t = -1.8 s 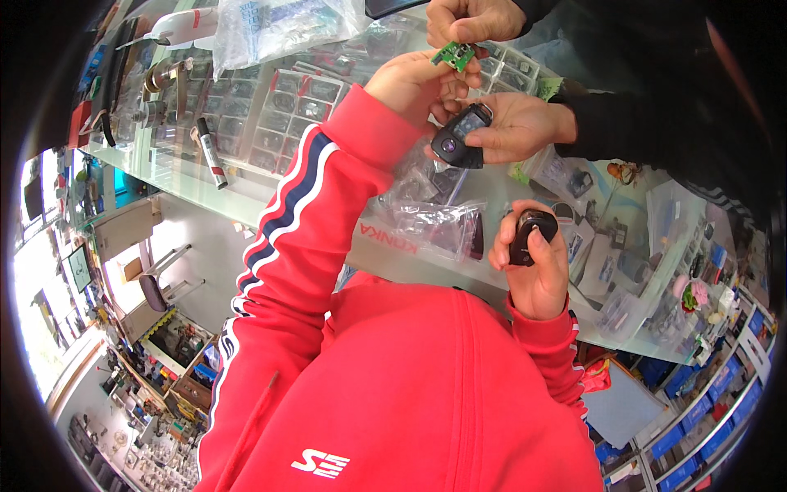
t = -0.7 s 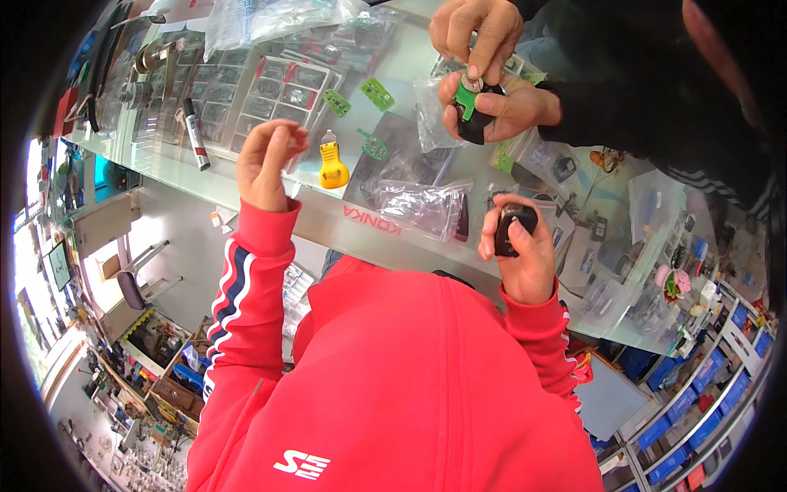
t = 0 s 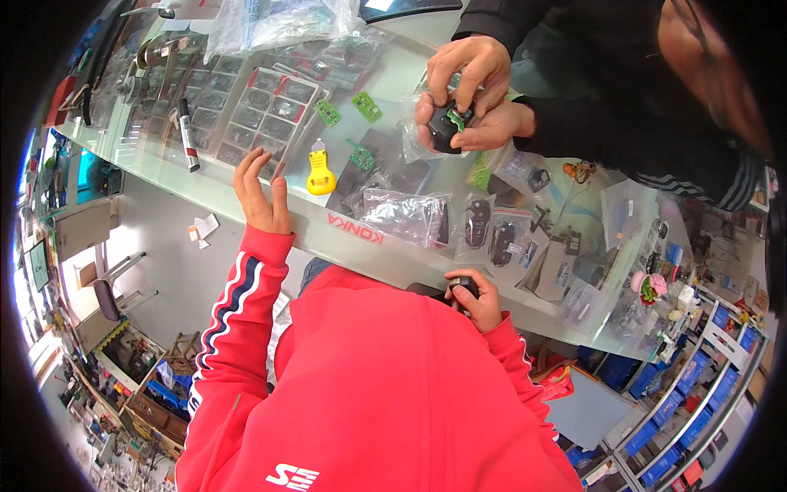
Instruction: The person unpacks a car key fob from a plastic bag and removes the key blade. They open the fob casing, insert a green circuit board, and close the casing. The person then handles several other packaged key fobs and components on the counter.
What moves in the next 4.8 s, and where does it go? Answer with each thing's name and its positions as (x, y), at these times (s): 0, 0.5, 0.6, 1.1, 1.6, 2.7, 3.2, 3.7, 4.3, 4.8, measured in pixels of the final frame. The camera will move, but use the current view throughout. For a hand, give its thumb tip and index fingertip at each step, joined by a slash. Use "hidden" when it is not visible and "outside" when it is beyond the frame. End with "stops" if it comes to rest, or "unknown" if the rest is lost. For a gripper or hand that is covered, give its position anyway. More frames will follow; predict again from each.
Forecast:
black key fob with purple emblem: (448, 128) (448, 128) (448, 128) (448, 128) (448, 128) (291, 93) (248, 110) (392, 168) (446, 222) (457, 226)
green circuit board with coin battery: (457, 118) (457, 118) (457, 118) (457, 118) (457, 118) hidden hidden hidden (442, 218) (463, 211)
black oval key fob shell: (462, 292) (464, 286) (463, 286) (465, 285) (465, 285) (473, 284) (534, 273) (533, 279) (533, 292) (533, 292)
left hand: (281, 176)/(267, 153) (279, 174)/(266, 154) (279, 173)/(266, 154) (280, 173)/(268, 153) (281, 160)/(263, 137) (299, 103)/(285, 79) (244, 96)/(254, 81) (388, 211)/(405, 155) (460, 261)/(463, 221) (446, 198)/(469, 189)
right hand: (454, 288)/(447, 276) (456, 283)/(450, 271) (456, 282)/(451, 270) (457, 280)/(451, 269) (457, 279)/(452, 268) (464, 276)/(459, 266) (524, 270)/(541, 256) (525, 272)/(548, 245) (471, 256)/(468, 224) (456, 258)/(490, 231)

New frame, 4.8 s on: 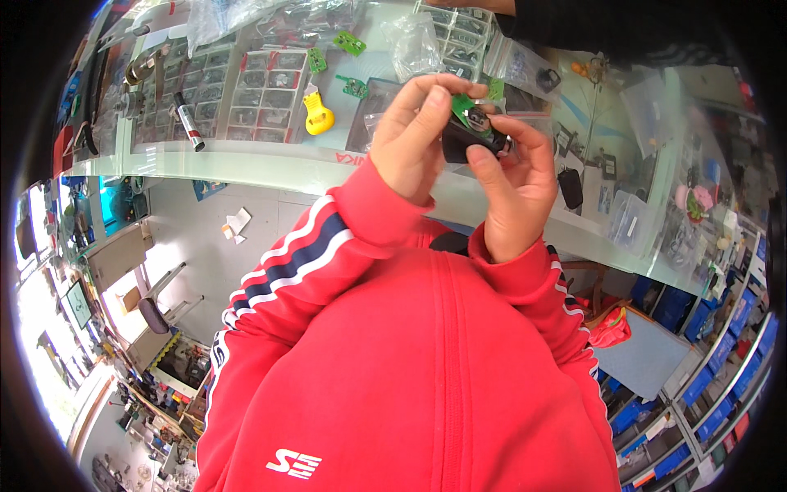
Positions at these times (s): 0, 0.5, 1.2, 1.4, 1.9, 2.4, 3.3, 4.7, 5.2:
black key fob with purple emblem: (472, 139) (455, 139) (464, 134) (464, 132) (463, 146) (446, 136) (454, 145) (448, 123) (457, 121)
green circuit board with coin battery: (472, 117) (457, 121) (461, 120) (462, 119) (474, 127) (459, 161) (457, 145) (450, 129) (459, 130)
left hand: (436, 85)/(464, 80) (415, 70)/(455, 82) (392, 59)/(482, 70) (396, 54)/(485, 69) (415, 63)/(494, 91) (410, 70)/(473, 76) (414, 83)/(475, 88) (386, 75)/(452, 68) (400, 74)/(453, 62)
right hand: (468, 154)/(500, 120) (452, 160)/(475, 131) (454, 159)/(477, 126) (455, 154)/(474, 122) (469, 151)/(478, 125) (461, 189)/(466, 166) (449, 165)/(460, 146) (447, 166)/(474, 145) (448, 163)/(480, 125)

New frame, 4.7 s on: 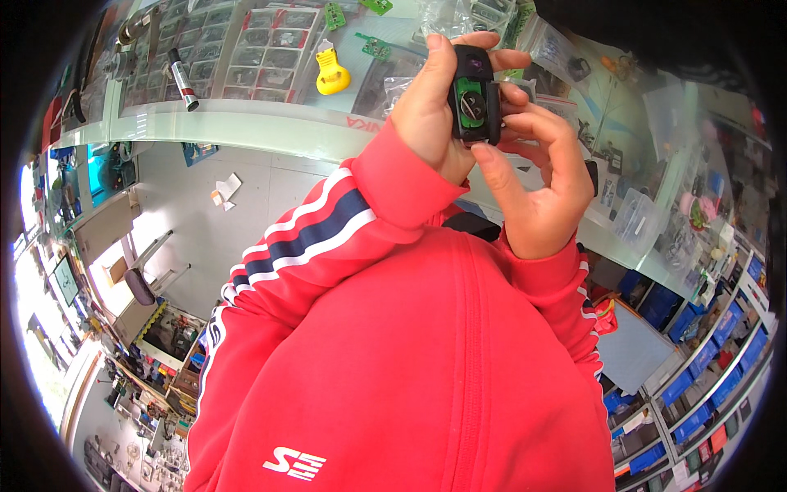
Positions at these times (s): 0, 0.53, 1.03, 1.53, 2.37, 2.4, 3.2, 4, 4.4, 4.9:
black key fob with purple emblem: (473, 96) (486, 95) (485, 88) (521, 93) (504, 108) (502, 105) (547, 109) (561, 131) (569, 174) (579, 207)
left hand: (424, 34)/(494, 39) (447, 34)/(498, 33) (517, 105)/(510, 34) (511, 105)/(518, 77) (519, 123)/(514, 63) (520, 123)/(513, 61) (555, 108)/(557, 72) (530, 146)/(545, 83) (563, 193)/(567, 144) (561, 220)/(582, 174)
right hand: (482, 141)/(514, 123) (484, 138)/(522, 104) (477, 133)/(514, 101) (518, 129)/(524, 109) (513, 149)/(533, 130) (513, 151)/(534, 132) (551, 147)/(523, 139) (595, 163)/(583, 111) (569, 204)/(584, 154) (569, 229)/(606, 183)

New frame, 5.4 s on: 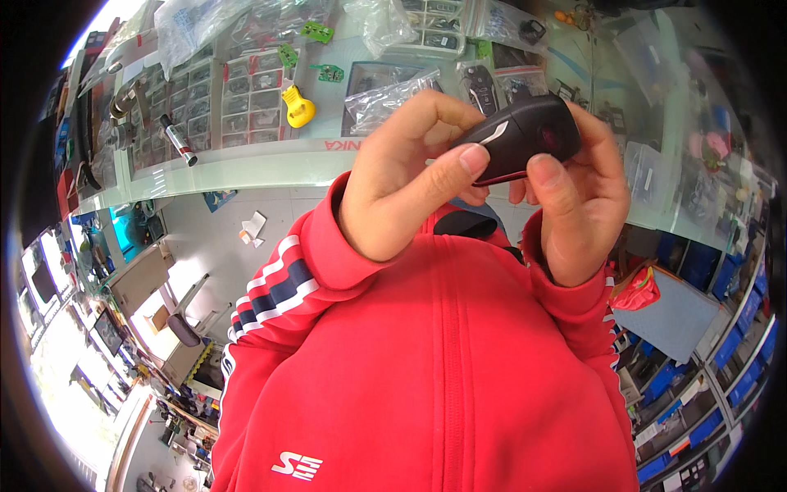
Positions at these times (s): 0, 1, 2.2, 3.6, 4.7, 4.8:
black key fob with purple emblem: (516, 139) (508, 126) (646, 172) (465, 96) (384, 91) (387, 88)
large clear plastic bag: (197, 27) (197, 27) (197, 27) (197, 27) (163, 1) (150, 4)
left hand: (476, 139)/(484, 112) (509, 165)/(515, 112) (648, 216)/(648, 181) (469, 124)/(454, 87) outside outside
right hand: (526, 169)/(547, 96) (473, 190)/(491, 83) (629, 195)/(647, 144) (473, 104)/(467, 73) (389, 60)/(394, 63) (392, 56)/(396, 59)

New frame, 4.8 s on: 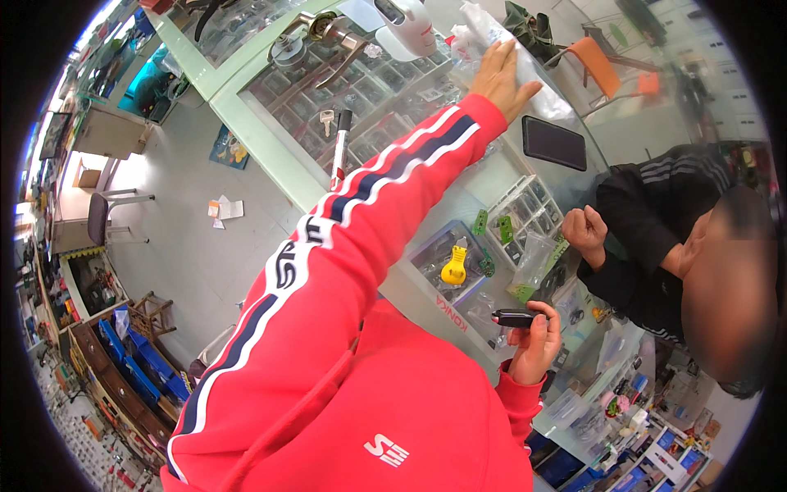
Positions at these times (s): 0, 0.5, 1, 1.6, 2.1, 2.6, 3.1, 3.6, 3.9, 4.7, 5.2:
large clear plastic bag: (509, 61) (522, 63) (505, 19) (490, 47) stops
left hand: (532, 88)/(514, 49) (522, 23)/(514, 3) outside (459, 101)/(479, 78) (470, 117)/(487, 97) (480, 120)/(485, 106) (509, 328)/(520, 295) (517, 336)/(517, 315) (510, 327)/(511, 311) (507, 320)/(507, 308) (518, 321)/(509, 310)

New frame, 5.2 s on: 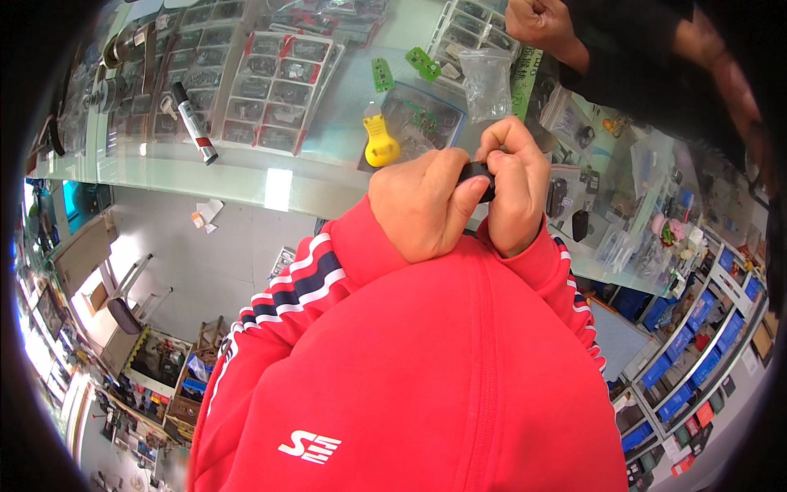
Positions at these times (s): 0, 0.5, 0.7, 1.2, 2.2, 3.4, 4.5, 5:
black key fob with purple emblem: (477, 181) (488, 168) (477, 162) (469, 145) (440, 130) (531, 240) stops
small clear bag of key parts: hidden hidden hidden hidden hidden (330, 2) (414, 14) (411, 12)
left hand: (484, 183)/(465, 170) (493, 193)/(487, 166) (498, 188)/(497, 160) (489, 167)/(488, 139) (459, 156)/(456, 113) (316, 18)/(300, 6) (420, 21)/outside (420, 59)/(403, 28)
right hand: (503, 150)/(486, 156) (503, 142)/(498, 118) (509, 133)/(490, 95) (466, 182)/(472, 86) (463, 131)/(440, 95) (518, 238)/(531, 224) stops

